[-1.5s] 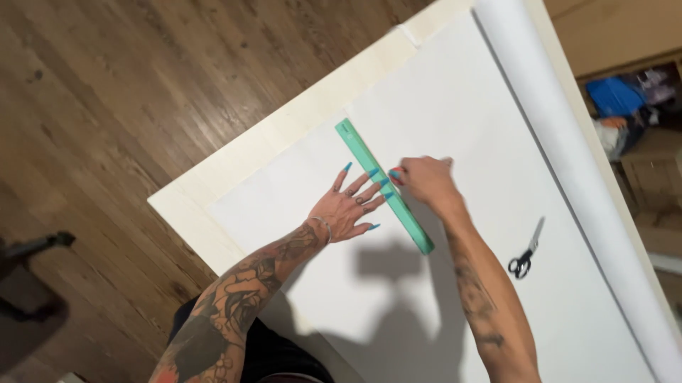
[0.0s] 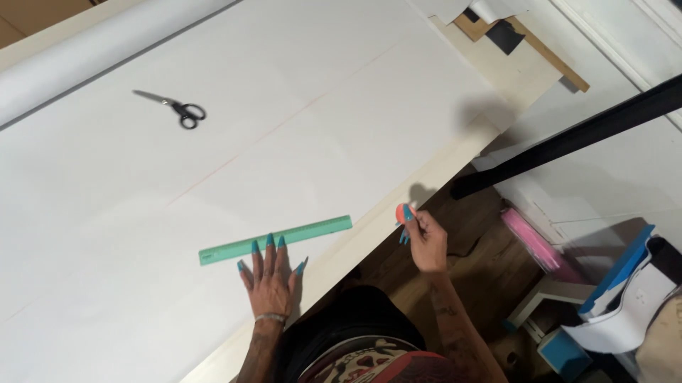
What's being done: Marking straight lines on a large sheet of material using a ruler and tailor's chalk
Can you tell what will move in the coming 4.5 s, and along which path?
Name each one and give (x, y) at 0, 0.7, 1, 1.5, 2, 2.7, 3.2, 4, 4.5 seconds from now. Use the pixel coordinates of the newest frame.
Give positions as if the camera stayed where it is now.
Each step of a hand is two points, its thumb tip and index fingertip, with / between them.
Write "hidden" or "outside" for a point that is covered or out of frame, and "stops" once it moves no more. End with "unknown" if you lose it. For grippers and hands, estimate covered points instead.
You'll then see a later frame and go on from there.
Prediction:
green plastic ruler: (276, 240) (371, 104) (383, 81) (375, 75) (376, 61) (375, 57) (373, 57) stops
orange tailor's chalk: (403, 213) (522, 217) (513, 136) (475, 64) (439, 35) (434, 33) (429, 35) stops
left hand: (297, 271)/(281, 244) (395, 123)/(376, 108) (407, 102)/(388, 86) (402, 92)/(384, 75) (404, 71)/(383, 59) (400, 75)/(378, 67) (394, 73)/(373, 62) (392, 73)/(374, 61) (390, 77)/(374, 63)
right hand: (407, 215)/(403, 227) (528, 213)/(522, 226) (518, 132)/(514, 139) (477, 64)/(474, 67) (442, 33)/(437, 35) (435, 33)/(430, 34) (429, 34)/(424, 35) (429, 36)/(425, 38) (429, 38)/(426, 40)

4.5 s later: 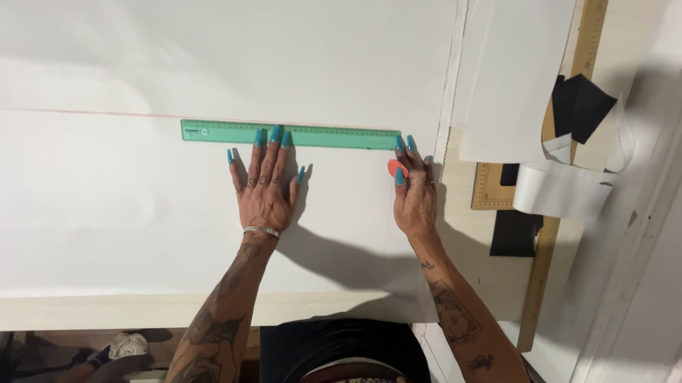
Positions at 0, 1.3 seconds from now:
green plastic ruler: (291, 135) (392, 147)
orange tailor's chalk: (396, 168) (434, 164)
left hand: (299, 175)/(289, 142) (332, 185)/(329, 155)
right hand: (396, 176)/(398, 168) (436, 174)/(435, 172)

